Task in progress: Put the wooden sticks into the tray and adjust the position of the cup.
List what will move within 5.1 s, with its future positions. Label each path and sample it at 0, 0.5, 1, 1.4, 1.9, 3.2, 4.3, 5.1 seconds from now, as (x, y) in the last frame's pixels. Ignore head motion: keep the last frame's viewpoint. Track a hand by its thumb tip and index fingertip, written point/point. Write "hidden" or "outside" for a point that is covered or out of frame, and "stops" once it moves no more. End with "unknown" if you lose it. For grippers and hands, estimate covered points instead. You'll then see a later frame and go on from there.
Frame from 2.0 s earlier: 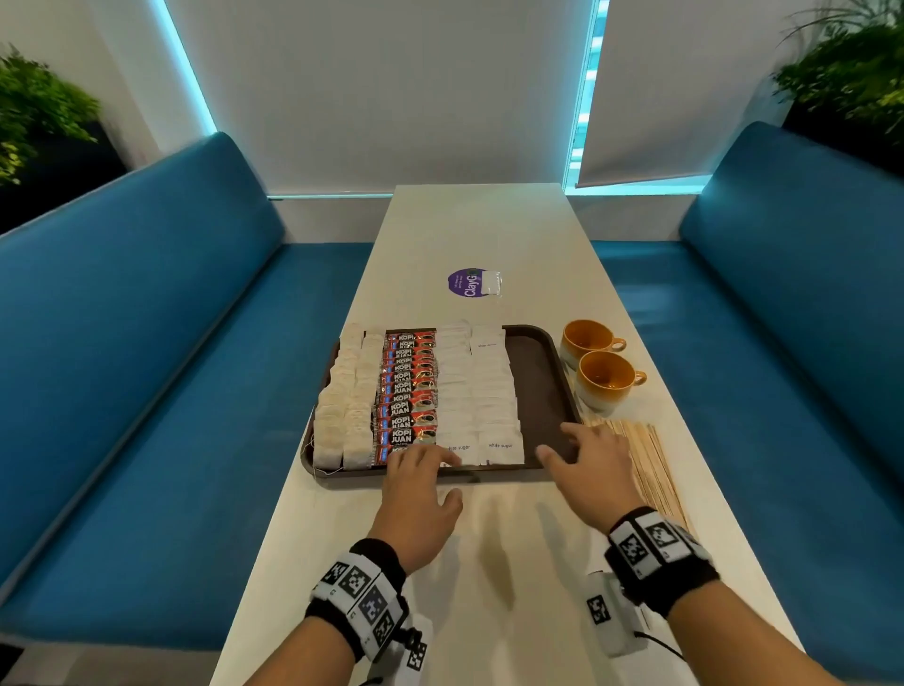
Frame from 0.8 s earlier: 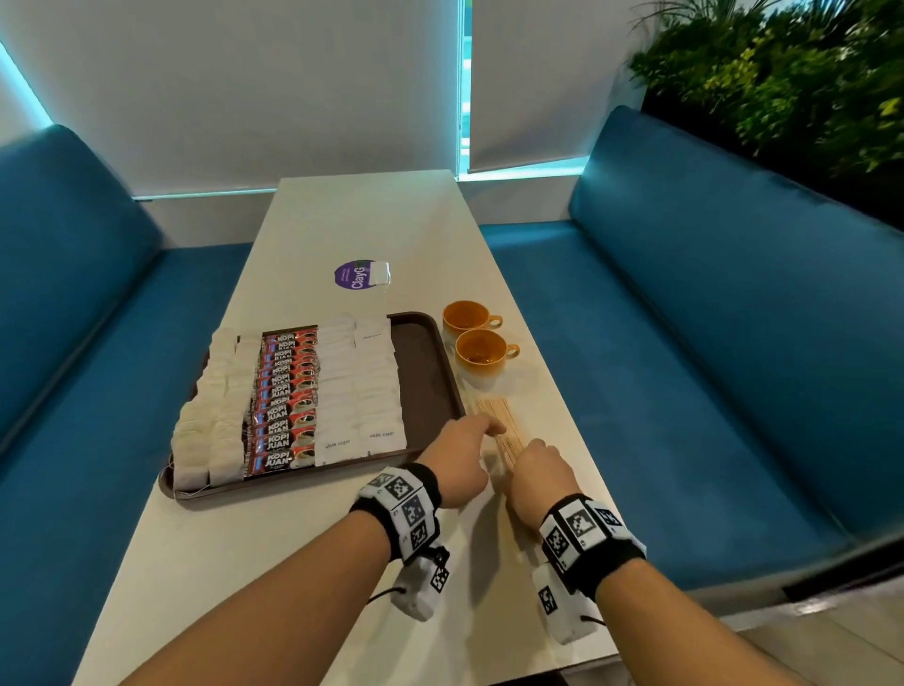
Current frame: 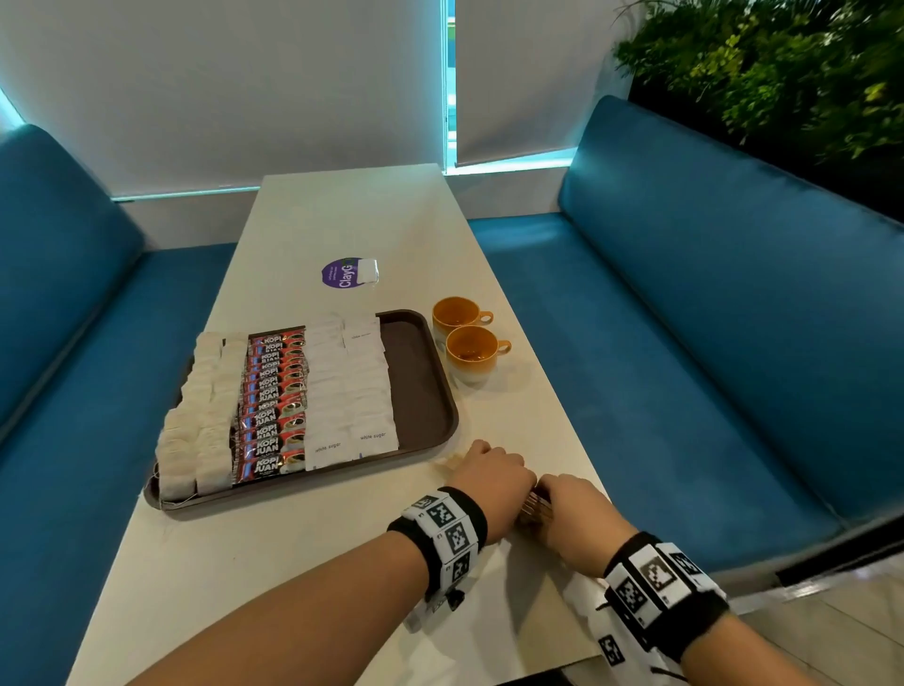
bundle of wooden stir sticks: (534, 502) (460, 497) (446, 490) (442, 490) (424, 461) (338, 463) (344, 471) (348, 486)
left hand: (508, 496)/(514, 487) (423, 506)/(428, 495) (404, 517)/(409, 489) (401, 515)/(407, 502) (404, 500)/(408, 493) (384, 481)/(366, 487) (404, 479)/(393, 467) (409, 484)/(398, 456)
right hand: (526, 519)/(533, 505) (480, 501)/(487, 456) (499, 498)/(490, 474) (490, 486)/(485, 482) (459, 456)/(457, 437) (459, 471)/(459, 476) (325, 411)/(305, 410) (296, 442)/(307, 449)

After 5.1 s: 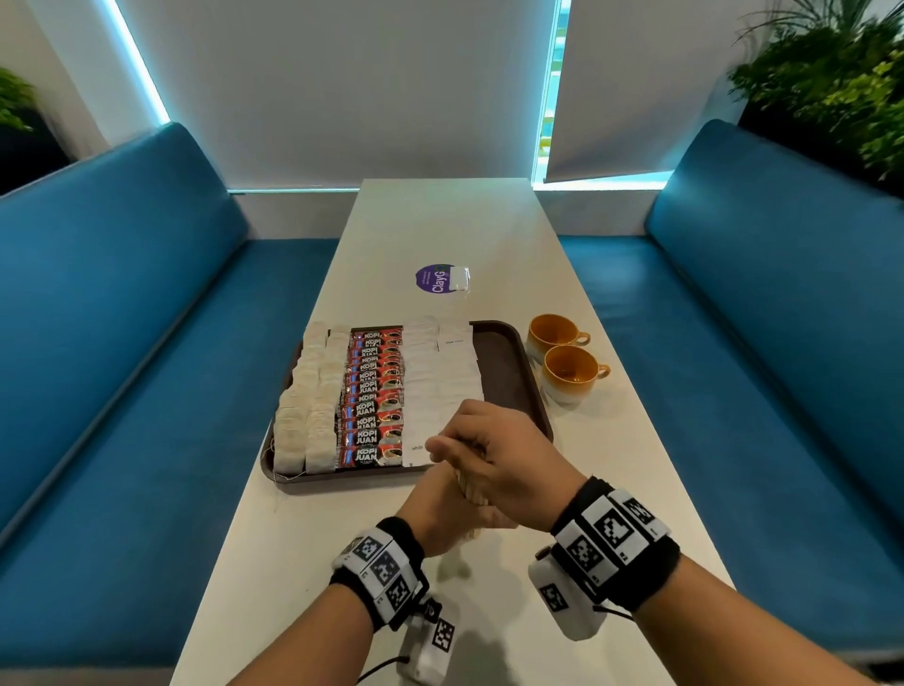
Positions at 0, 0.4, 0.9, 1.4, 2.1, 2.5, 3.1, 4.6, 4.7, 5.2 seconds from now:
bundle of wooden stir sticks: (470, 491) (472, 492) (476, 458) (506, 442) (525, 440) (514, 452) (497, 470) (498, 363) (509, 357) (497, 355)
left hand: (515, 498)/(508, 468) (511, 497)/(503, 464) (511, 496)/(511, 489) (526, 512)/(526, 471) (481, 486)/(487, 396) (523, 430)/(534, 436) (496, 372)/(509, 366) (506, 468)/(495, 443) (468, 457)/(467, 433) (411, 466)/(419, 458)
right hand: (428, 441)/(431, 448) (442, 432)/(435, 442) (454, 462)/(474, 372) (458, 430)/(456, 452) (482, 437)/(498, 460) (482, 478)/(481, 488) (450, 464)/(459, 471) (481, 359)/(482, 357) (494, 351)/(494, 356) (491, 372)/(499, 375)

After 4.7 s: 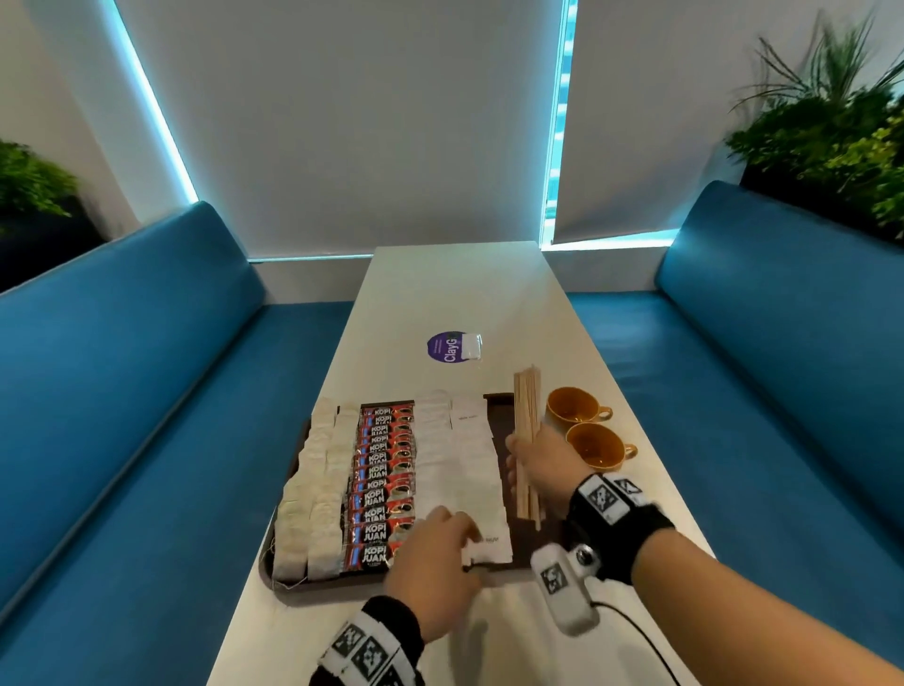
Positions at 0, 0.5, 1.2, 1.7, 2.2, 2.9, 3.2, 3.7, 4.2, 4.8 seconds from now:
bundle of wooden stir sticks: (528, 443) (514, 434) (512, 464) (515, 442) (515, 442) stops
left hand: (487, 564)/(485, 534) (424, 569)/(433, 558) (469, 552)/(452, 545) (536, 517)/(519, 470) (528, 510)/(518, 463) (529, 529)/(510, 510) (531, 534)/(517, 511) (527, 539)/(524, 504) stops
right hand: (511, 437)/(512, 441) (509, 453)/(517, 455) (520, 448)/(526, 452) (521, 478)/(525, 465) (527, 474)/(521, 458) (542, 511)/(535, 497) (542, 509)/(539, 504) (532, 505)/(528, 469) (544, 512)/(541, 510) (543, 512)/(537, 504)

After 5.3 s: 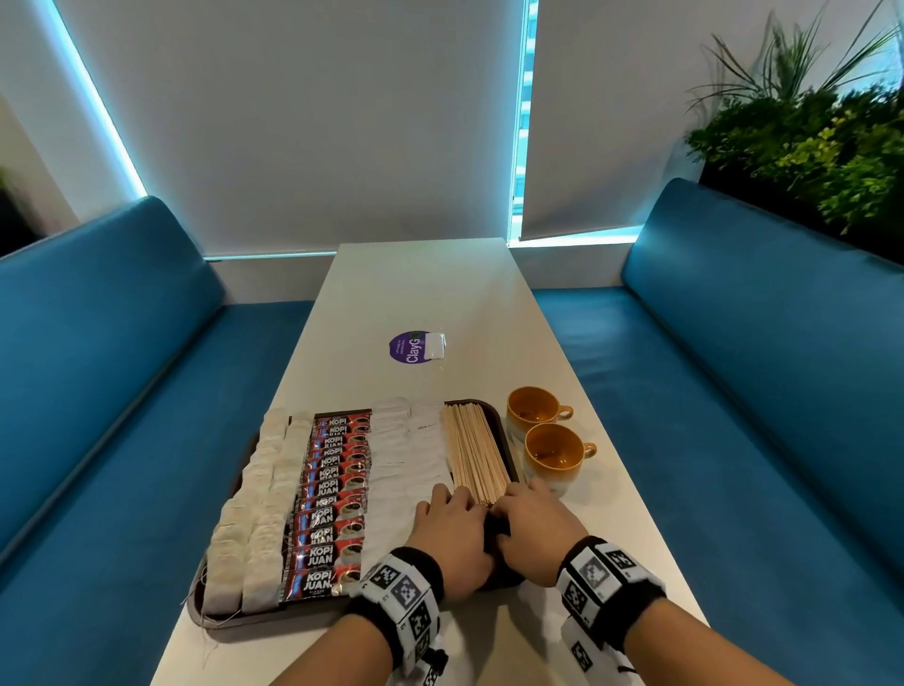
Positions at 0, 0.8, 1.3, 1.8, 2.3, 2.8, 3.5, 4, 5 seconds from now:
bundle of wooden stir sticks: (476, 454) (457, 389) stops
brown tray with sachets: (369, 502) (374, 504) (374, 487) (375, 439) (369, 423) stops
orange cup: (533, 410) (533, 410) (533, 410) (533, 410) (533, 410) (533, 410) (534, 404) (512, 376) (505, 358)
left hand: (482, 549)/(482, 515) (217, 642)/(206, 592) (221, 609)/(223, 575) (237, 541)/(246, 519) (244, 513)/(240, 490) (449, 440)/(459, 431) (512, 454)/(534, 415) (504, 418)/(510, 382) (501, 398)/(513, 363)
right hand: (498, 523)/(489, 508) (514, 588)/(539, 518) (502, 558)/(521, 502) (483, 495)/(508, 455) (476, 477)/(496, 444) (546, 473)/(537, 456) (541, 464)/(565, 428) (538, 455)/(564, 416) (535, 449)/(563, 410)

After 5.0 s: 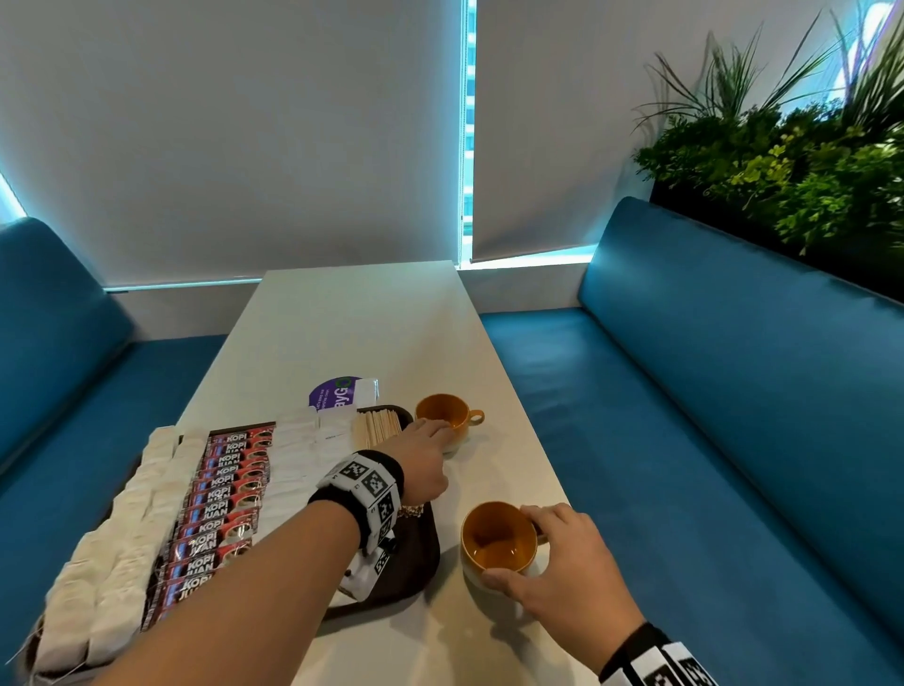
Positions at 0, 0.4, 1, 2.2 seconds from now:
orange cup: (499, 543) (500, 545) (500, 544) (450, 446)
left hand: (437, 474)/(454, 423) (433, 460)/(452, 411) (498, 565)/(493, 530) (409, 589)/(422, 574)
right hand: (476, 565)/(515, 496) (476, 570)/(513, 498) (500, 592)/(520, 534) (448, 462)/(475, 428)

